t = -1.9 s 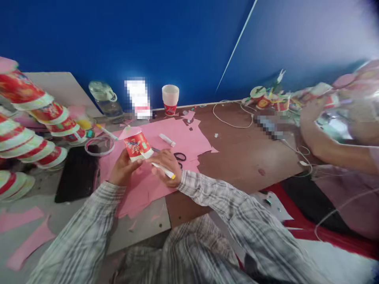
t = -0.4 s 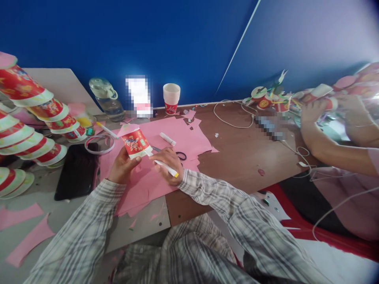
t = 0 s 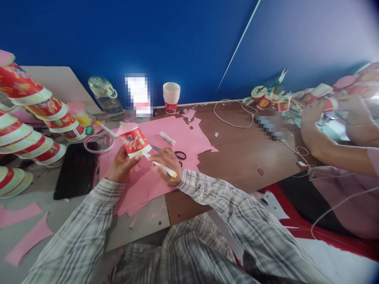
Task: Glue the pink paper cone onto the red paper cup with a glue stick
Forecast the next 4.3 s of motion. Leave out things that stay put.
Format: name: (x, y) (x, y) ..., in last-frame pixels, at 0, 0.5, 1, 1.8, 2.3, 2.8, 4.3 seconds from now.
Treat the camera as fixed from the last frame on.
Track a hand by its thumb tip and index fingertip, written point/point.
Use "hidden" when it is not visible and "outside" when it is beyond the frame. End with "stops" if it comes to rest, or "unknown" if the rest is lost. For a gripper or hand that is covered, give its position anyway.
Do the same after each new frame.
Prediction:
white marker with yellow end: (165, 169) (164, 169) (164, 170) (164, 170) (164, 170) (164, 168) (162, 154)
right hand: (154, 165)/(149, 160) (154, 165)/(148, 160) (153, 167)/(147, 162) (151, 166)/(147, 161) (152, 166)/(147, 162) (152, 166)/(147, 161) (154, 159)/(152, 146)

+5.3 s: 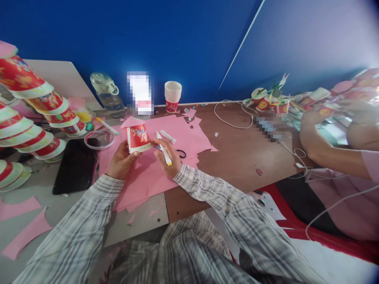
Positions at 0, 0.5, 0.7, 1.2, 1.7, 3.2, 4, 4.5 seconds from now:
white marker with yellow end: (164, 149) (166, 166) (166, 165) (165, 162) (165, 162) (162, 151) (163, 151) (158, 156)
left hand: (137, 152)/(135, 138) (138, 152)/(137, 139) (140, 152)/(137, 139) (140, 153)/(137, 138) (139, 153)/(137, 138) (130, 149)/(134, 139) (129, 148)/(139, 139) (125, 147)/(135, 137)
right hand: (157, 152)/(156, 140) (157, 166)/(148, 152) (157, 165)/(148, 153) (155, 159)/(151, 151) (156, 159)/(151, 150) (157, 156)/(156, 141) (157, 157)/(157, 139) (151, 164)/(148, 146)

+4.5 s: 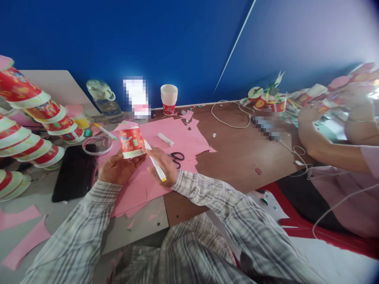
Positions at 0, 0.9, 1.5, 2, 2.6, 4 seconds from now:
white marker with yellow end: (155, 161) (145, 173) (158, 159) (156, 162) (154, 170) (159, 171)
left hand: (123, 153)/(133, 143) (125, 154)/(139, 149) (118, 151)/(136, 147) stops
right hand: (148, 169)/(145, 151) (139, 179)/(133, 165) (150, 168)/(150, 151) (149, 170)/(147, 153) (143, 183)/(141, 165) (150, 169)/(145, 161)

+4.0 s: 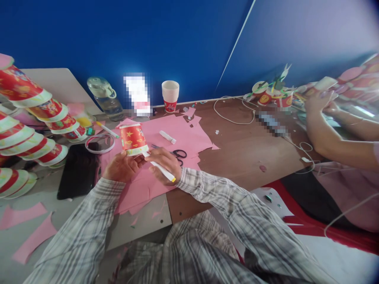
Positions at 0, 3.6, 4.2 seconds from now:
red paper cup with pink cone top: (133, 137) (129, 140) (125, 136)
right hand: (152, 167)/(147, 158) (138, 124)/(140, 119) (148, 144)/(146, 139)

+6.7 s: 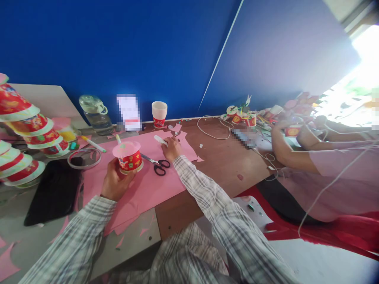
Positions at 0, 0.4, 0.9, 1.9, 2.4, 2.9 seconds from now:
red paper cup with pink cone top: (129, 156) (132, 159) (136, 162) (120, 153) (121, 152) (122, 151)
white glue stick: (160, 140) (158, 136) (155, 136) (147, 137) stops
left hand: (135, 174)/(122, 157) (137, 174)/(126, 157) (142, 176)/(133, 163) (124, 167)/(121, 157) (119, 166)/(122, 158) (123, 165)/(121, 152)

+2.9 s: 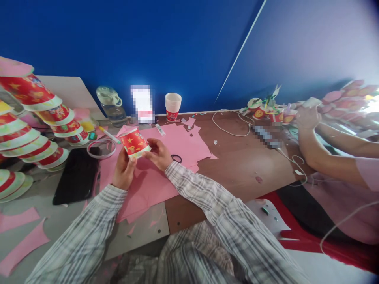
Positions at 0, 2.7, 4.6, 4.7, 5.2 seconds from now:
red paper cup with pink cone top: (134, 143) (143, 151) hidden (140, 145) (141, 146)
left hand: (135, 157)/(133, 144) (149, 169)/(134, 148) unknown

